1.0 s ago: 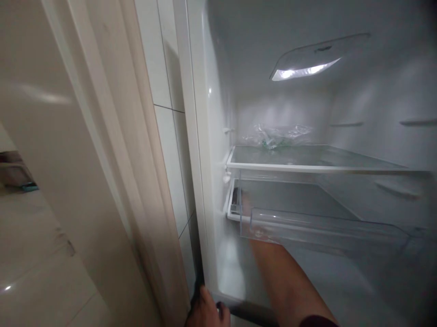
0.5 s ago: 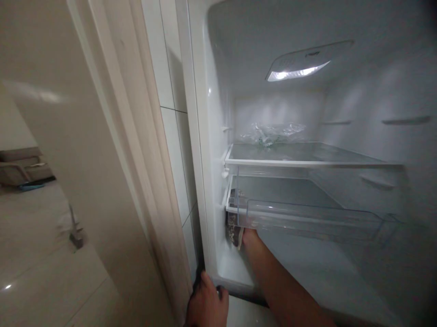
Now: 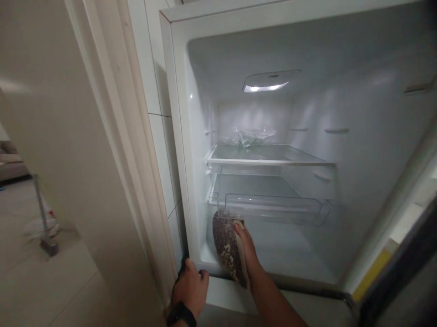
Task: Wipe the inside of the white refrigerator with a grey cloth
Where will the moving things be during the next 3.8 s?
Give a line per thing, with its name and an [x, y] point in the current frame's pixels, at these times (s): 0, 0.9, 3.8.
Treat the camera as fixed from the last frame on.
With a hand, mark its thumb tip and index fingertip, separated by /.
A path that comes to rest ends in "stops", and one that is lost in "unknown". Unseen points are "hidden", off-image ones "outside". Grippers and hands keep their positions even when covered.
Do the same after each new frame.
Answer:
grey patterned cloth: [229, 247] [293, 296] [209, 242]
right hand: [235, 223]/[230, 221] [311, 272]/[304, 259] [212, 221]/[210, 218]

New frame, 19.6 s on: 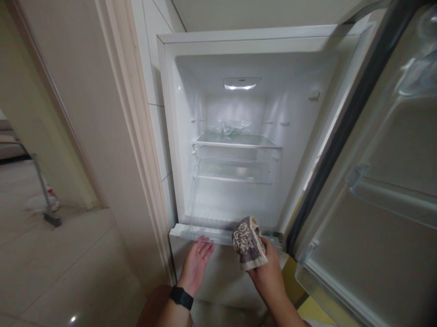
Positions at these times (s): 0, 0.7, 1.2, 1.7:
grey patterned cloth: [249, 243] [202, 233] [253, 240] [250, 241]
right hand: [248, 258]/[256, 238] [204, 240]/[198, 227] [259, 252]/[252, 238] [254, 252]/[249, 238]

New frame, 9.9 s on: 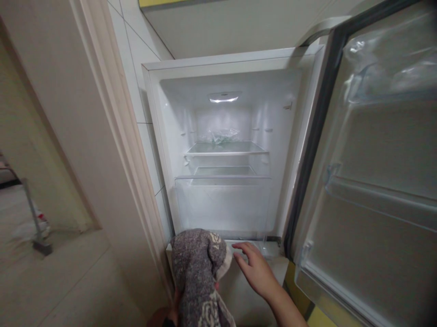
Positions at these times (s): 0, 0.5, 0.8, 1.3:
grey patterned cloth: hidden [163, 225] [169, 164] [201, 173]

